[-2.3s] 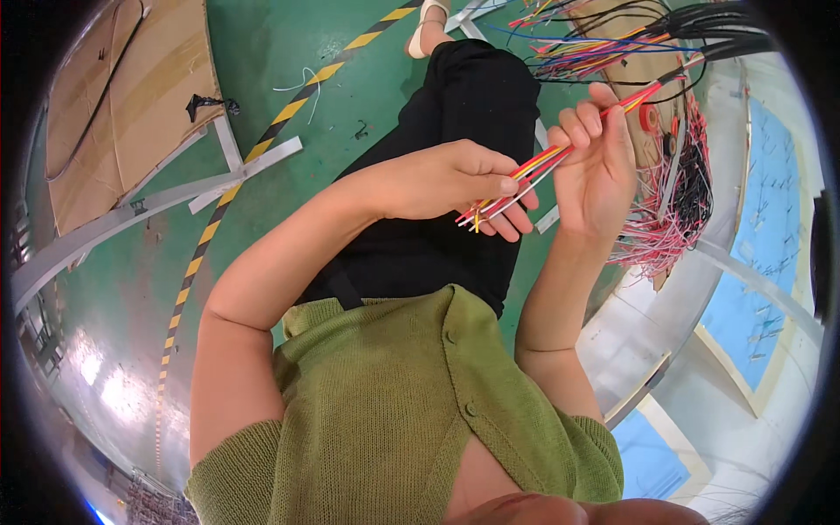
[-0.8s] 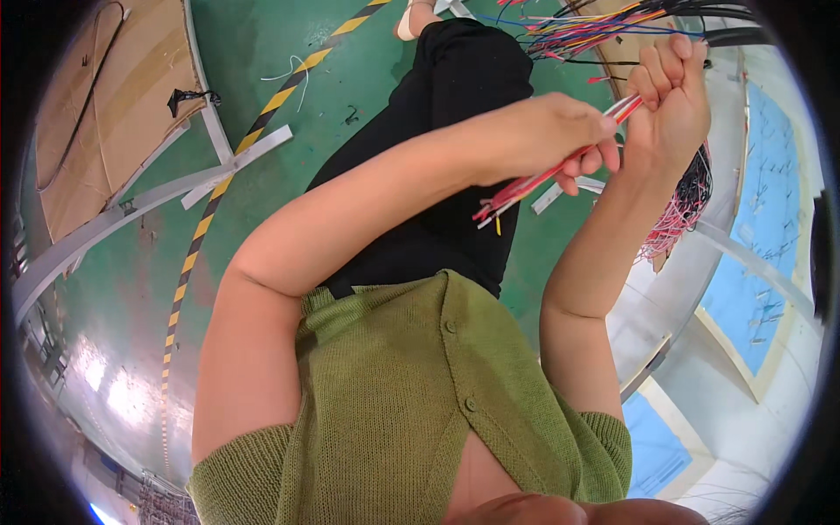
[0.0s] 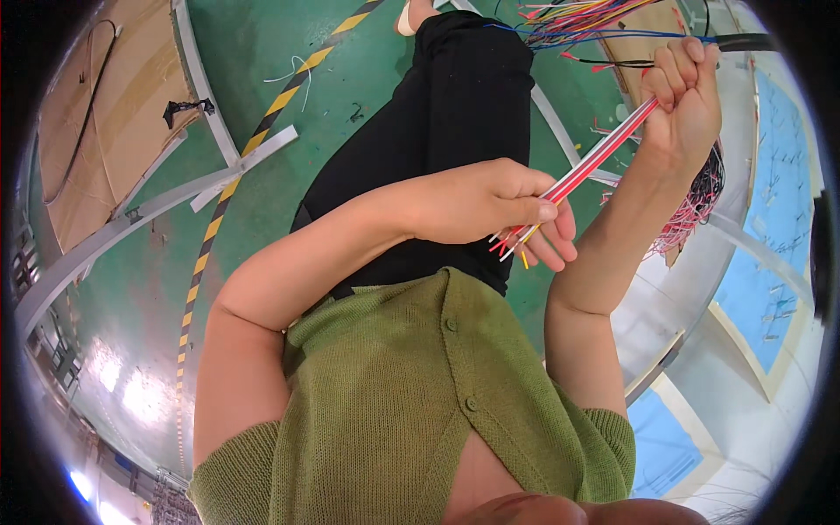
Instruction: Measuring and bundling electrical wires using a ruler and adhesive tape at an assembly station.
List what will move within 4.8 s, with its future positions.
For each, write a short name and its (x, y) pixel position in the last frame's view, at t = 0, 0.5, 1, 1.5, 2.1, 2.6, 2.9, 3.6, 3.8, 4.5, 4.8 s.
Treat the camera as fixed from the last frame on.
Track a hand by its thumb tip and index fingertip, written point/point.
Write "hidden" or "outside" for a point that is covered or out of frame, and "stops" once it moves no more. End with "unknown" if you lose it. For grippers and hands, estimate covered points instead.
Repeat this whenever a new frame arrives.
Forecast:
black-sleeved harness with colored wires: (640, 115) (639, 117) (640, 95) (590, 144) (586, 135) (589, 138) (588, 140) (589, 134) (589, 134) (588, 136) (669, 62)
left hand: (561, 204)/(560, 239) (552, 210)/(548, 226) (509, 214)/(522, 200) (476, 179)/(482, 171) (478, 208)/(481, 199) (552, 184)/(543, 210) (547, 207)/(533, 215) (504, 217)/(509, 202) (498, 221)/(519, 204) (502, 262)/(529, 173) (556, 160)/(560, 160)

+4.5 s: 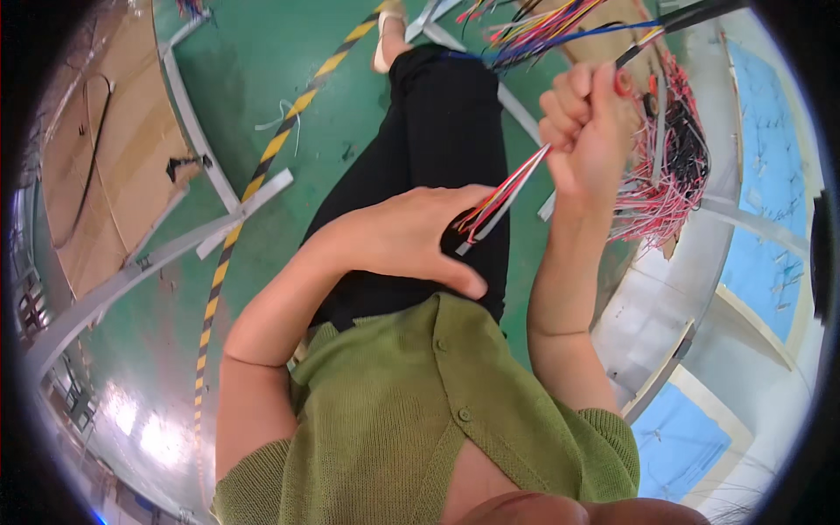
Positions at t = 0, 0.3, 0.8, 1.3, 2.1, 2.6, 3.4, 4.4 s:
black-sleeved harness with colored wires: (543, 152) (611, 63) (620, 47) (650, 28) (636, 15) (591, 37) (544, 116) (562, 6)
left hand: (482, 282)/(499, 196) (519, 180)/(525, 179) (506, 172)/(505, 167) (624, 73)/(625, 122) (602, 50)/(605, 92) (517, 119)/(518, 161) (463, 238)/(484, 230) (488, 102)/(502, 126)
right hand: (610, 64)/(583, 94) (608, 74)/(563, 80) (667, 55)/(647, 50) (641, 16)/(638, 12) (650, 30)/(626, 13) (573, 52)/(543, 78) (593, 33)/(588, 56) (658, 110)/(657, 109)

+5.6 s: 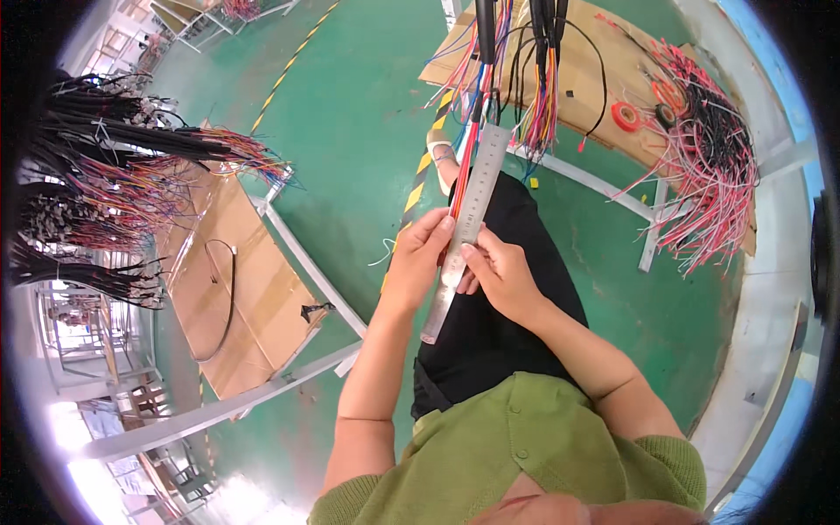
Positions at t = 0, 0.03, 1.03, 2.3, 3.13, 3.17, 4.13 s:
black-sleeved harness with colored wires: (483, 81) (483, 81) (474, 86) (459, 186) (464, 187) (465, 186) (462, 177)
steel ruler: (467, 230) (465, 231) (457, 238) (469, 247) (483, 250) (483, 249) (484, 243)
left hand: (449, 219)/(465, 217) (447, 219)/(464, 218) (440, 222)/(460, 218) (446, 264)/(453, 239) (460, 278)/(462, 269) stops

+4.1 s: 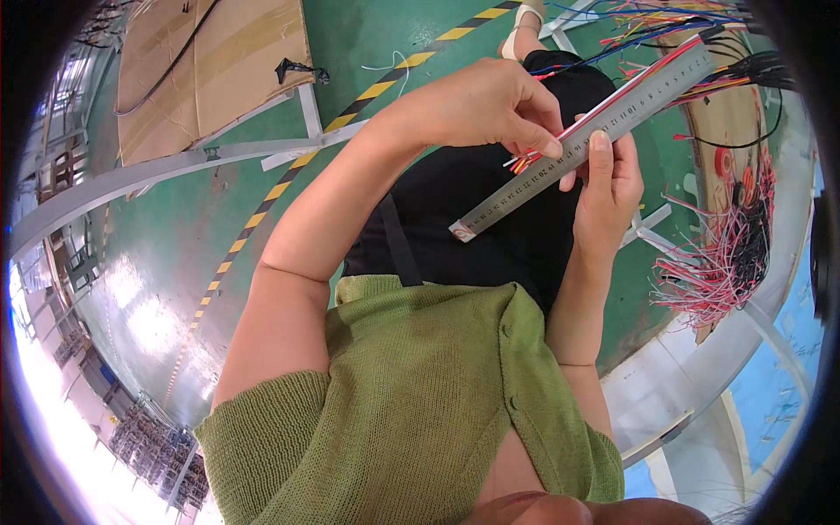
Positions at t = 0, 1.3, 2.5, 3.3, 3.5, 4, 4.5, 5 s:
black-sleeved harness with colored wires: (643, 75) (677, 25) (792, 241) (792, 313) (799, 317) hidden hidden hidden
steel ruler: (581, 139) (753, 228) (748, 199) stops
left hand: (558, 153)/(549, 147) (532, 117)/(539, 116) unknown
right hand: (603, 134)/(582, 119) (773, 238)/(779, 235) (771, 290)/(775, 262) (773, 333)/(774, 314) (775, 341)/(785, 323) unknown

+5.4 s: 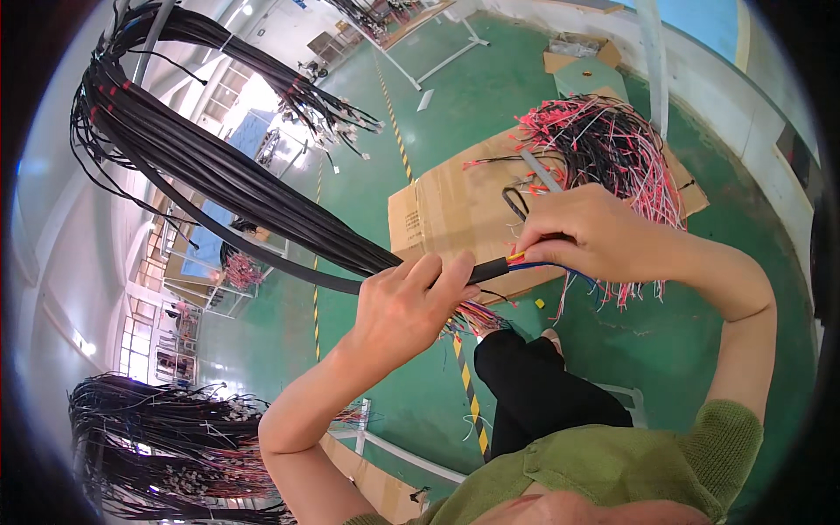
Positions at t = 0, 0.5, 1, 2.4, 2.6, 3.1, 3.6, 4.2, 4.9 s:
black-sleeved harness with colored wires: (490, 269) (487, 289) (463, 275) (504, 278) (535, 303) (587, 308) (574, 296) (519, 264) (463, 208)
left hand: (461, 288)/(457, 263) (465, 305)/(455, 304) (451, 287)/(436, 294) (477, 294)/(459, 278) (508, 312)/(497, 296) (557, 324)/(541, 306) (544, 305)/(533, 296) (501, 269)/(479, 272) (453, 216)/(435, 229)
right hand: (534, 261)/(527, 251) (535, 277)/(519, 269) (531, 254)/(522, 239) (546, 276)/(548, 261) (565, 302)/(573, 292) (615, 311)/(626, 312) (602, 296)/(618, 292) (609, 275)/(586, 243) (543, 252)/(541, 247)

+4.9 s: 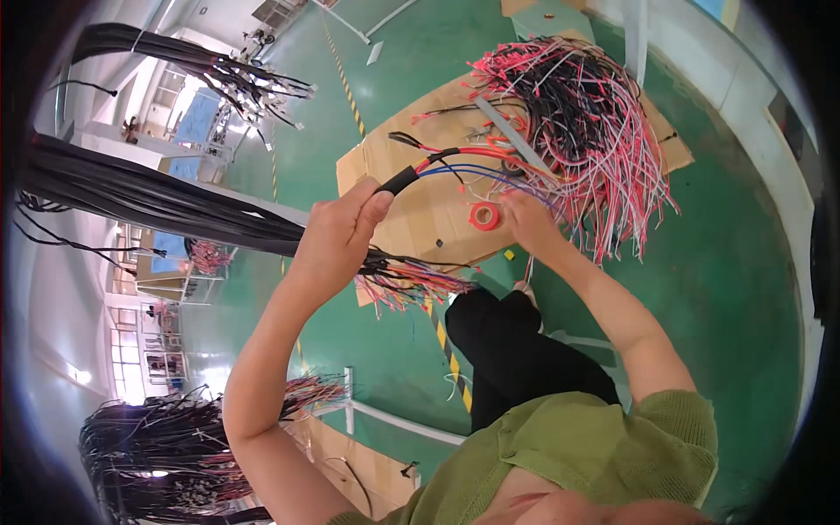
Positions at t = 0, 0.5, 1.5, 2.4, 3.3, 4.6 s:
black-sleeved harness with colored wires: (399, 181) (402, 147) (438, 220) (444, 194) (432, 191) (416, 197)
black tape roll: (517, 172) (514, 161) (434, 195) (463, 230) (419, 186) (446, 205)
left hand: (386, 194)/(369, 209) (387, 164)/(374, 181) (419, 235)/(426, 217) (423, 207)/(409, 214) (413, 209)/(396, 212) (404, 212)/(393, 233)
right hand: (507, 210)/(505, 203) (520, 174)/(520, 162) (456, 236)/(427, 164) (477, 252)/(459, 198) (498, 283)/(470, 234) (456, 245)/(430, 204)

